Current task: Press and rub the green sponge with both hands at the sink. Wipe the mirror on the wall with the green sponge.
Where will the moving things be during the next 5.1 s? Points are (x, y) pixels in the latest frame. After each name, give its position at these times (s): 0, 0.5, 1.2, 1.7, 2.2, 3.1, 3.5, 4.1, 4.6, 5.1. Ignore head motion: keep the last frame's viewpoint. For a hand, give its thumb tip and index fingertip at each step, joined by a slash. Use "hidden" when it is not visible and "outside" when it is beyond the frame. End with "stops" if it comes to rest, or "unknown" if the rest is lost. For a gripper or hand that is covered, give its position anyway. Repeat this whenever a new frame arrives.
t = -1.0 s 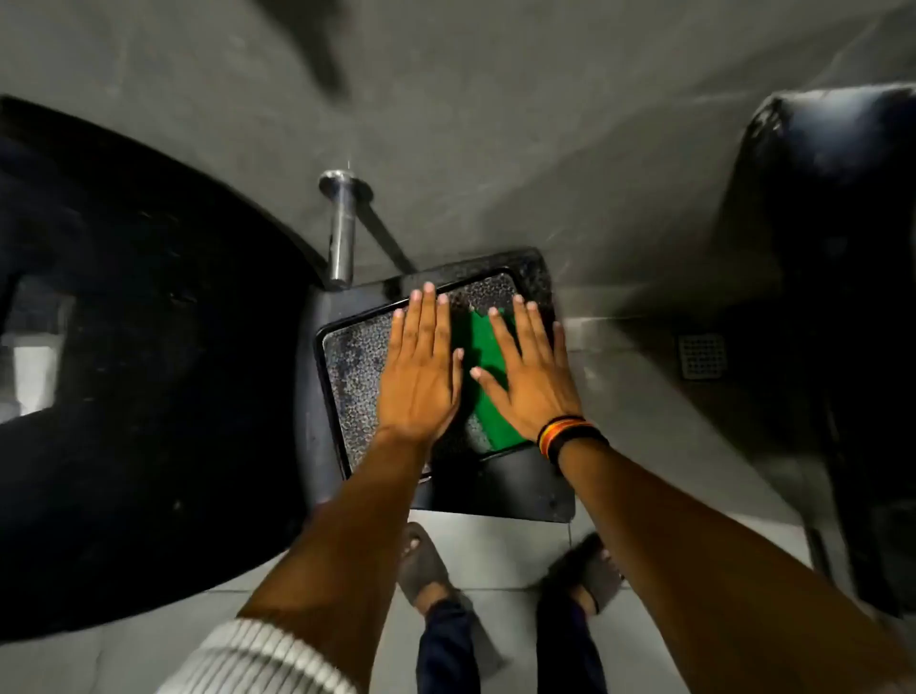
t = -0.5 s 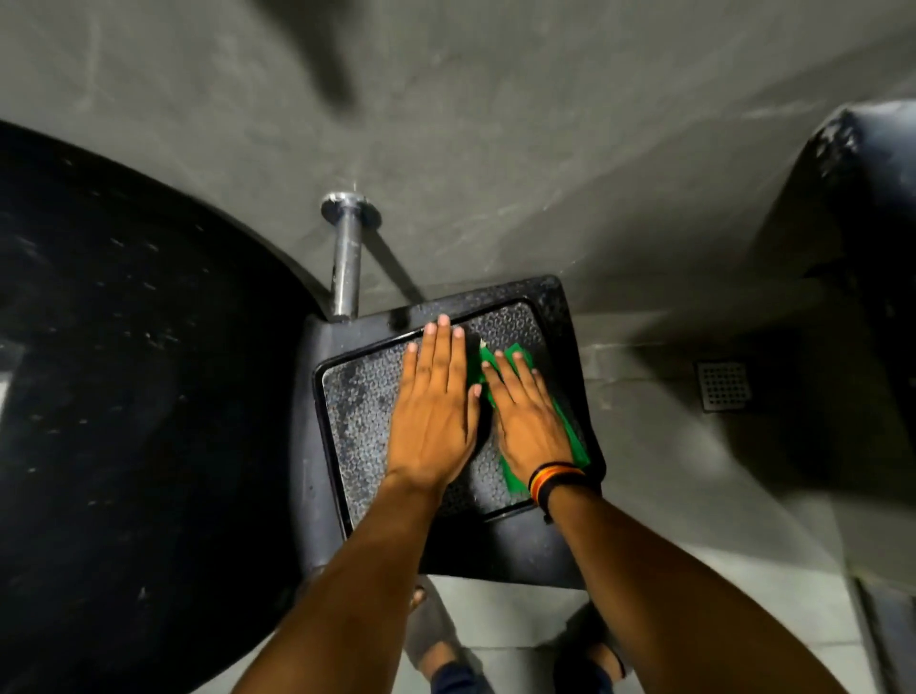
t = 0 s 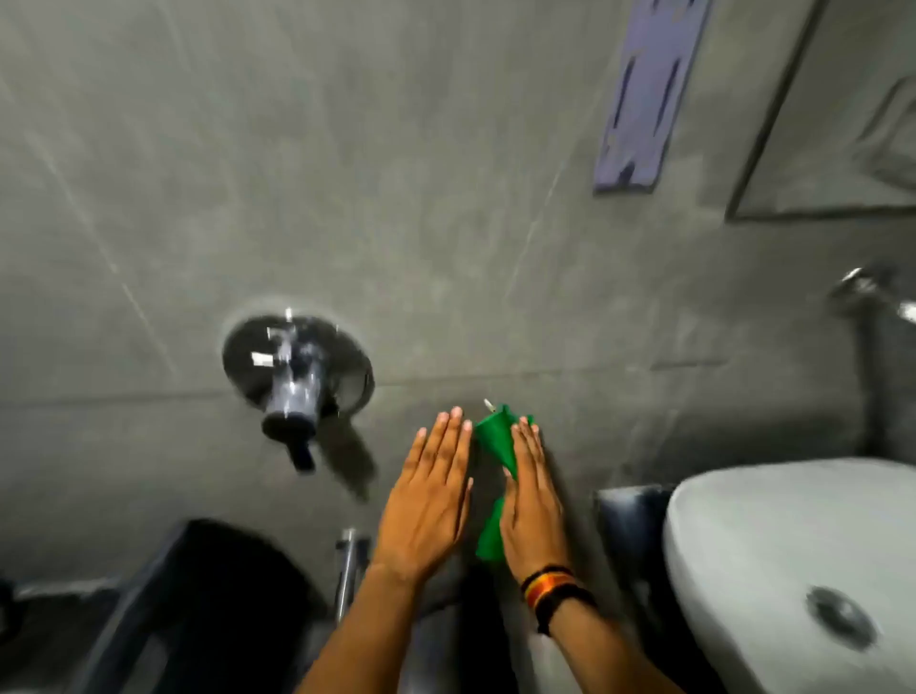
green sponge cloth: (501, 472) outside outside (789, 186) outside outside outside outside outside (857, 122)
right hand: (515, 479)/(519, 428) outside outside (731, 203)/(788, 158) outside unknown

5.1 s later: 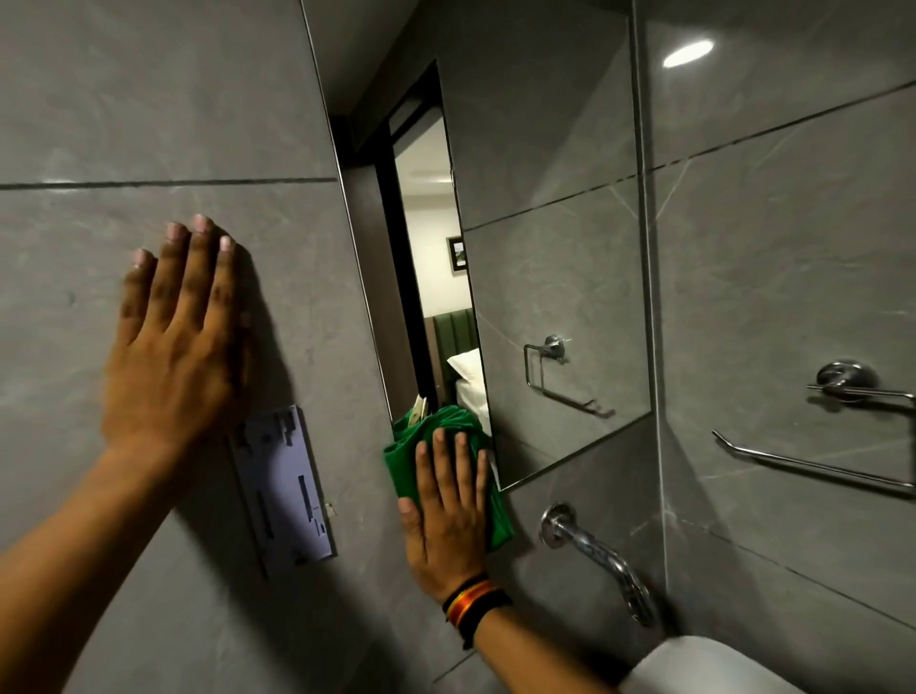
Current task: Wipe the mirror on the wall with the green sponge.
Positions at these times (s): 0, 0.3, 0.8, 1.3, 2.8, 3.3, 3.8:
green sponge cloth: (447, 477) (442, 463) (418, 229) (525, 175) (546, 361) (217, 126) (190, 269)
left hand: (240, 317)/(212, 236) (237, 313)/(208, 235) (235, 313)/(210, 233) (237, 318)/(213, 237) (225, 315)/(196, 234) outside outside
right hand: (411, 491)/(428, 438) (406, 467)/(426, 414) (378, 220)/(396, 164) (508, 149)/(535, 117) (543, 359)/(573, 343) (173, 149)/(194, 48) (178, 287)/(184, 185)

